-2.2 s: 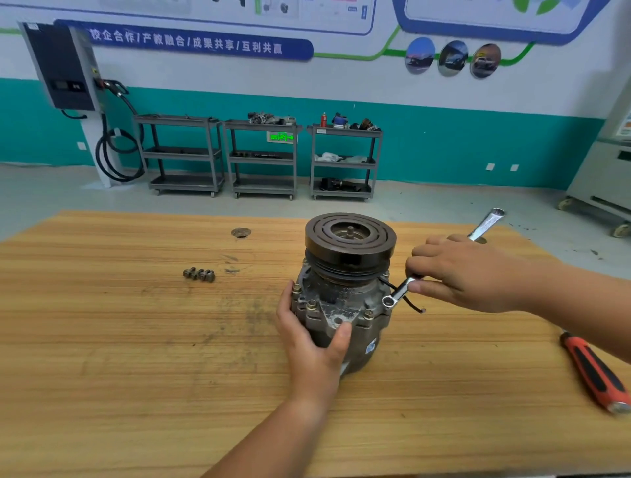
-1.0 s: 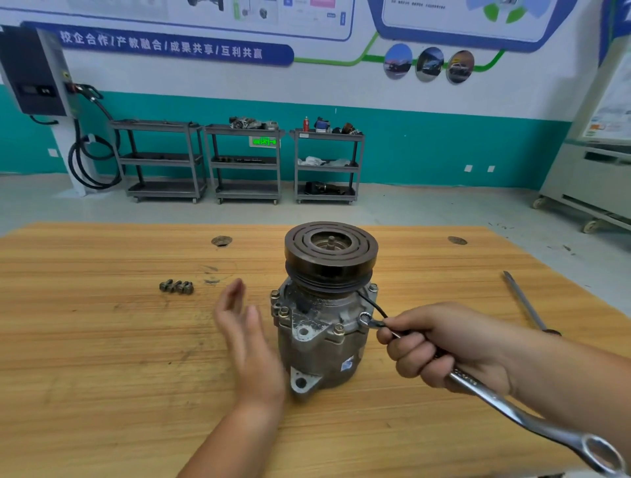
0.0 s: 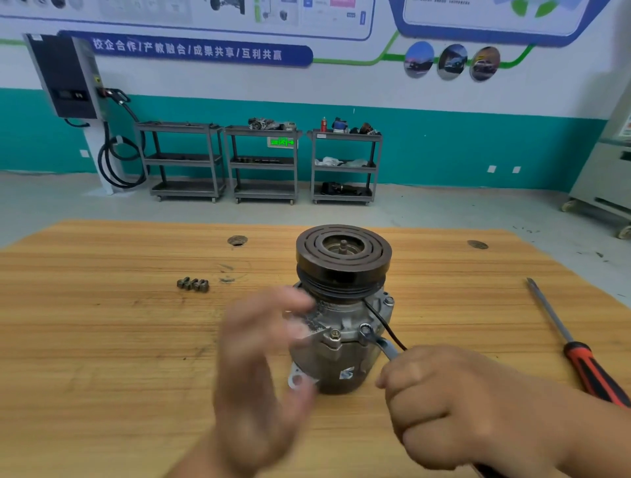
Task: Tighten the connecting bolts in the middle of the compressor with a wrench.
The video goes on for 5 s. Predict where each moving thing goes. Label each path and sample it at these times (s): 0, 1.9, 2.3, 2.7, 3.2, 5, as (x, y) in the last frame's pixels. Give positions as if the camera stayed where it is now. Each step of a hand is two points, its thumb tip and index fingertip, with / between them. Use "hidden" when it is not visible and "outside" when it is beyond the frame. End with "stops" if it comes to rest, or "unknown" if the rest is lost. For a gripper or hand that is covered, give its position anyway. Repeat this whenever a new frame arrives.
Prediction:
silver double-ended ring wrench: (439, 414) (384, 442) (417, 427) (435, 405) (441, 417) (494, 400)
left hand: (295, 339)/(288, 306) (302, 307)/(304, 282) (292, 308)/(303, 278) (291, 307)/(308, 277) (297, 303)/(308, 271) (350, 331)/(308, 282)
right hand: (400, 389)/(414, 421) (288, 416)/(342, 432) (358, 401)/(393, 434) (377, 387)/(421, 406) (393, 384)/(425, 416) (449, 368)/(476, 396)

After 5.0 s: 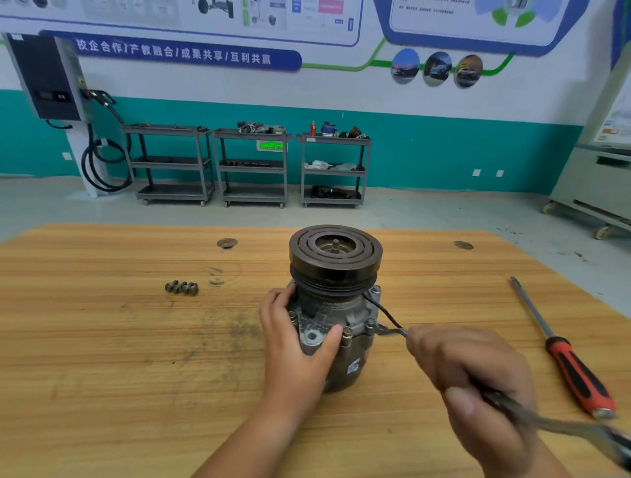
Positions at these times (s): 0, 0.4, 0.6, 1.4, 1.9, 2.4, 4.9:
silver double-ended ring wrench: (478, 388) (475, 312) (489, 295) (461, 381) (477, 354) (433, 394) (509, 343)
left hand: (341, 330)/(299, 282) (323, 328)/(301, 283) (322, 327)/(300, 282) (326, 329)/(300, 282) (344, 366)/(302, 283) (341, 355)/(301, 285) (348, 354)/(297, 292)
right hand: (435, 359)/(462, 386) (511, 280)/(490, 298) (515, 261)/(503, 283) (444, 336)/(462, 362) (457, 332)/(474, 348) (383, 371)/(418, 387) (517, 317)/(512, 345)

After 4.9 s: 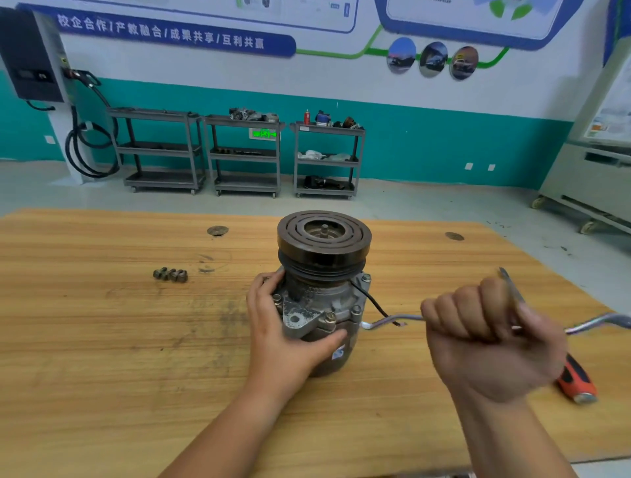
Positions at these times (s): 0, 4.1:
silver double-ended ring wrench: (498, 326) (448, 378)
left hand: (339, 341)/(288, 278) (354, 326)/(290, 276)
right hand: (507, 301)/(500, 330) (391, 328)/(415, 370)

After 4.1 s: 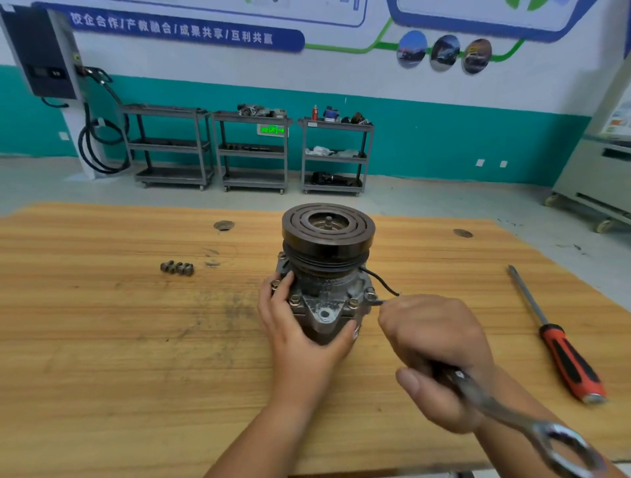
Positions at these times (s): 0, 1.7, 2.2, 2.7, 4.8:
silver double-ended ring wrench: (449, 373) hidden (458, 272) (453, 330) (465, 358)

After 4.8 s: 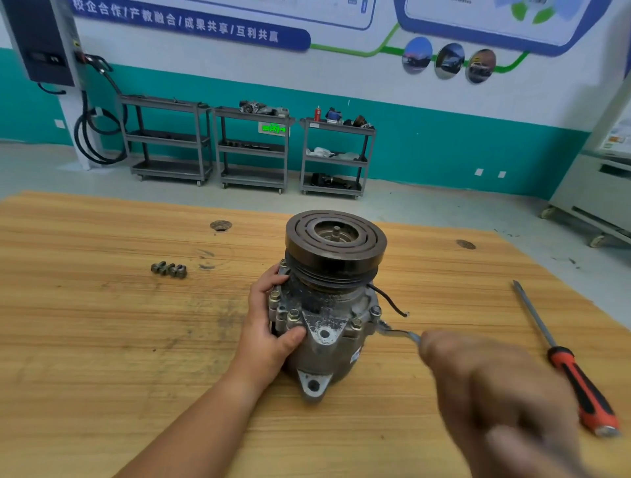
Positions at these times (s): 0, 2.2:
silver double-ended ring wrench: (503, 409) (493, 339)
right hand: (469, 340)/(476, 389) (540, 318)/(522, 343)

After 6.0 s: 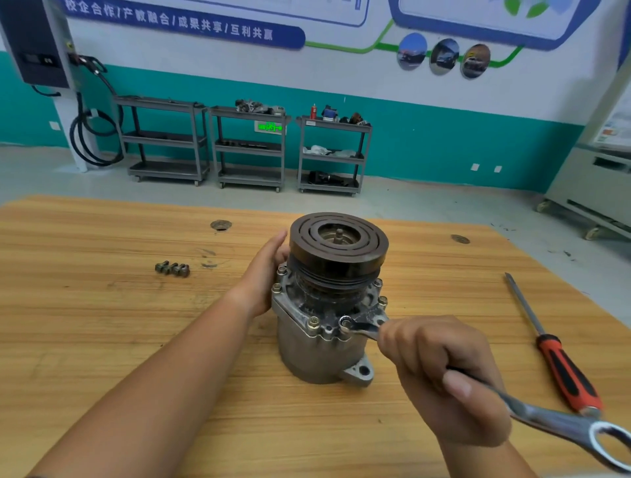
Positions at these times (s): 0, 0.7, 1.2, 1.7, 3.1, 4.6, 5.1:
silver double-ended ring wrench: hidden (355, 364) (500, 377) (471, 283) (355, 369) (480, 347) (432, 377)

